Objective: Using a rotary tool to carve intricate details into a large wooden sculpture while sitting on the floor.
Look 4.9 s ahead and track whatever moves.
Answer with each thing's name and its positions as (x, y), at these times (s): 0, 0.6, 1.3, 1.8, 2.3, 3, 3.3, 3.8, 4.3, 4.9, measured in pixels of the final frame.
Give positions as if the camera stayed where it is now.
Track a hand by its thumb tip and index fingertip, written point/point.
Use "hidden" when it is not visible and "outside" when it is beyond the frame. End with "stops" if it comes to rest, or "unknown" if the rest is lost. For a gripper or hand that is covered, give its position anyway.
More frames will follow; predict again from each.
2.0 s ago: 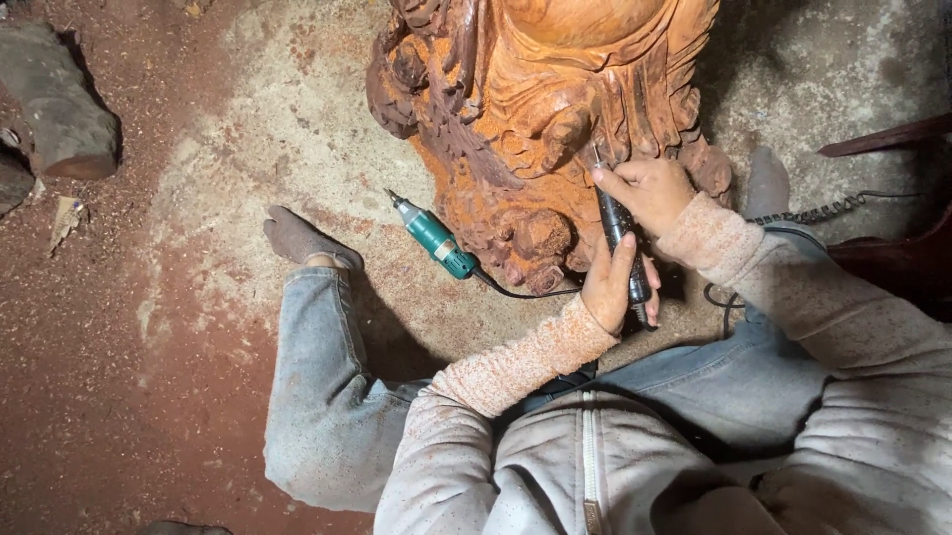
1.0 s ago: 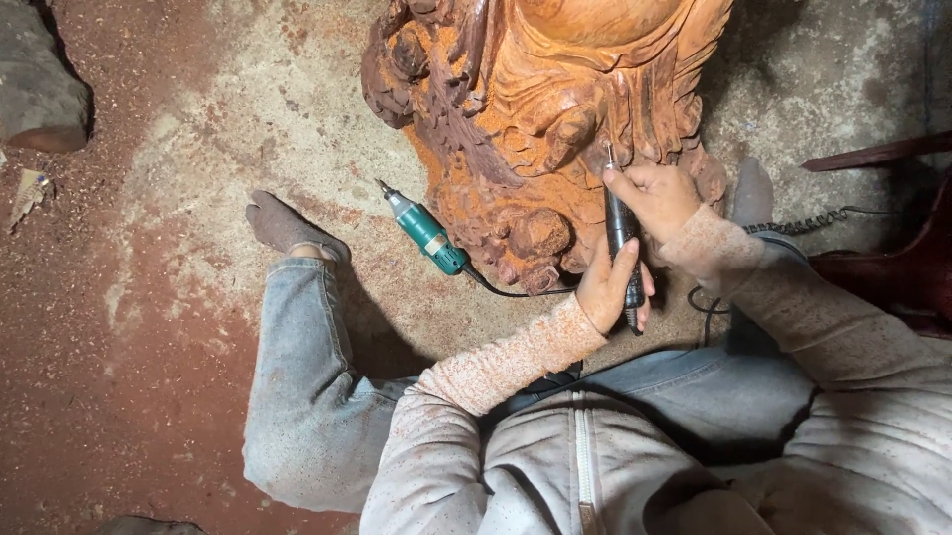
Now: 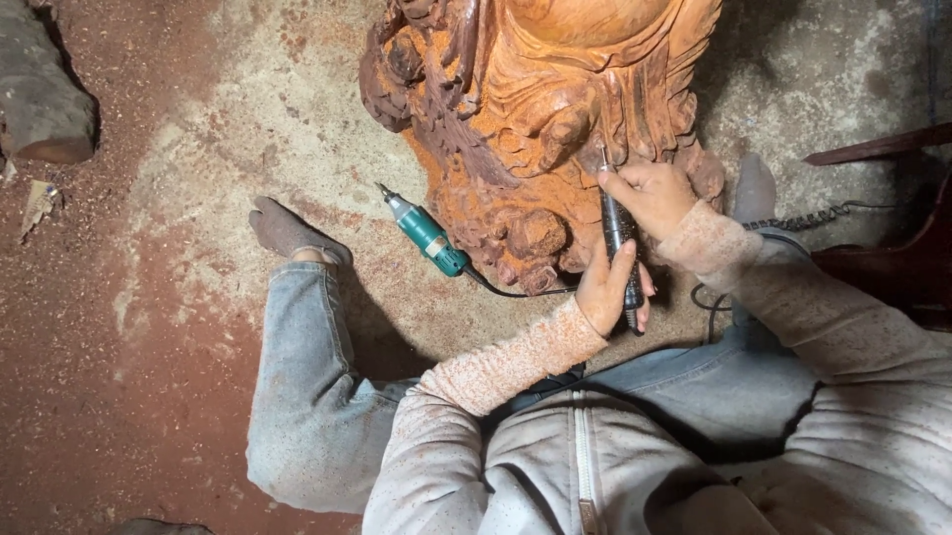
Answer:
right hand: (602, 180)/(618, 206) (604, 168)/(622, 206) (601, 167)/(612, 199) (606, 163)/(615, 195) (603, 164)/(611, 195) (605, 162)/(609, 192) (608, 160)/(617, 196) (603, 167)/(614, 197) stops

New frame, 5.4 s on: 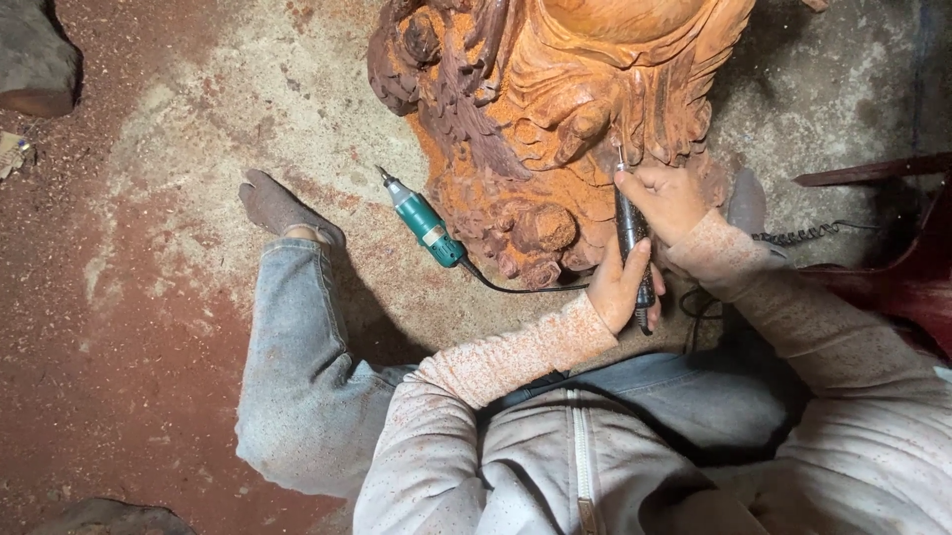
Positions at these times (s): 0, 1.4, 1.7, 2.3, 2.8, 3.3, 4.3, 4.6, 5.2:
black rotary carving tool: (632, 238) (623, 239) (631, 242) (624, 237) (627, 233) (621, 232) (626, 239) (627, 242) (606, 224)
left hand: (640, 239)/(642, 242) (631, 239)/(633, 244) (638, 246)/(638, 252) (632, 238)/(632, 245) (635, 236)/(635, 242) (629, 234)/(630, 238) (635, 244)/(636, 250) (636, 247)/(636, 253) (606, 232)/(618, 228)

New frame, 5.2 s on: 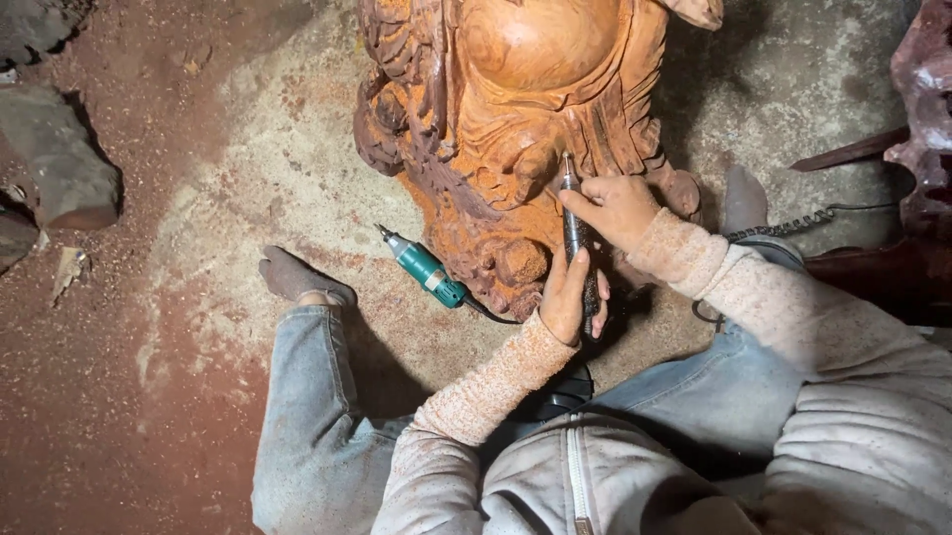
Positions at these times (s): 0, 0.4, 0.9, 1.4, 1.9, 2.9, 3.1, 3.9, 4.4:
right hand: (563, 199)/(591, 220) (562, 197)/(593, 219) (564, 186)/(588, 213) (561, 185)/(587, 211) (561, 186)/(586, 212) (562, 182)/(586, 209) (557, 176)/(581, 206) (563, 185)/(589, 214) (568, 187)/(586, 213)

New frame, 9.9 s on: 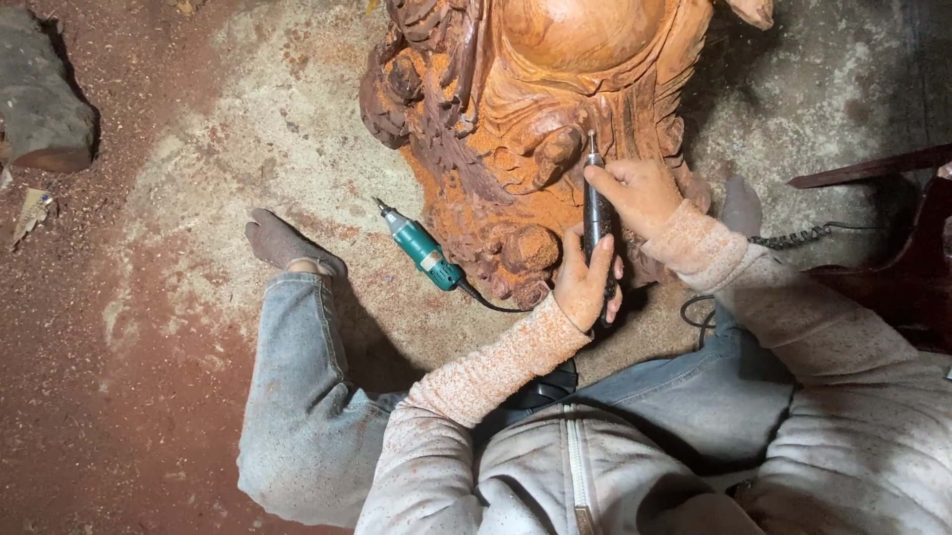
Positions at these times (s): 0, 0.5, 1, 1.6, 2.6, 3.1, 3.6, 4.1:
black rotary carving tool: (598, 224) (597, 230) (598, 231) (605, 236) (612, 236) (609, 242) (611, 234) (610, 243)
left hand: (598, 238)/(595, 229) (600, 244)/(597, 235) (600, 244)/(596, 235) (607, 249)/(607, 243) (619, 249)/(627, 251) stops
right hand: (588, 172)/(603, 201) (586, 180)/(602, 208) (588, 180)/(604, 206) (593, 184)/(613, 212) (591, 178)/(630, 221) (589, 177)/(624, 218) (593, 173)/(632, 215) (588, 189)/(617, 222)

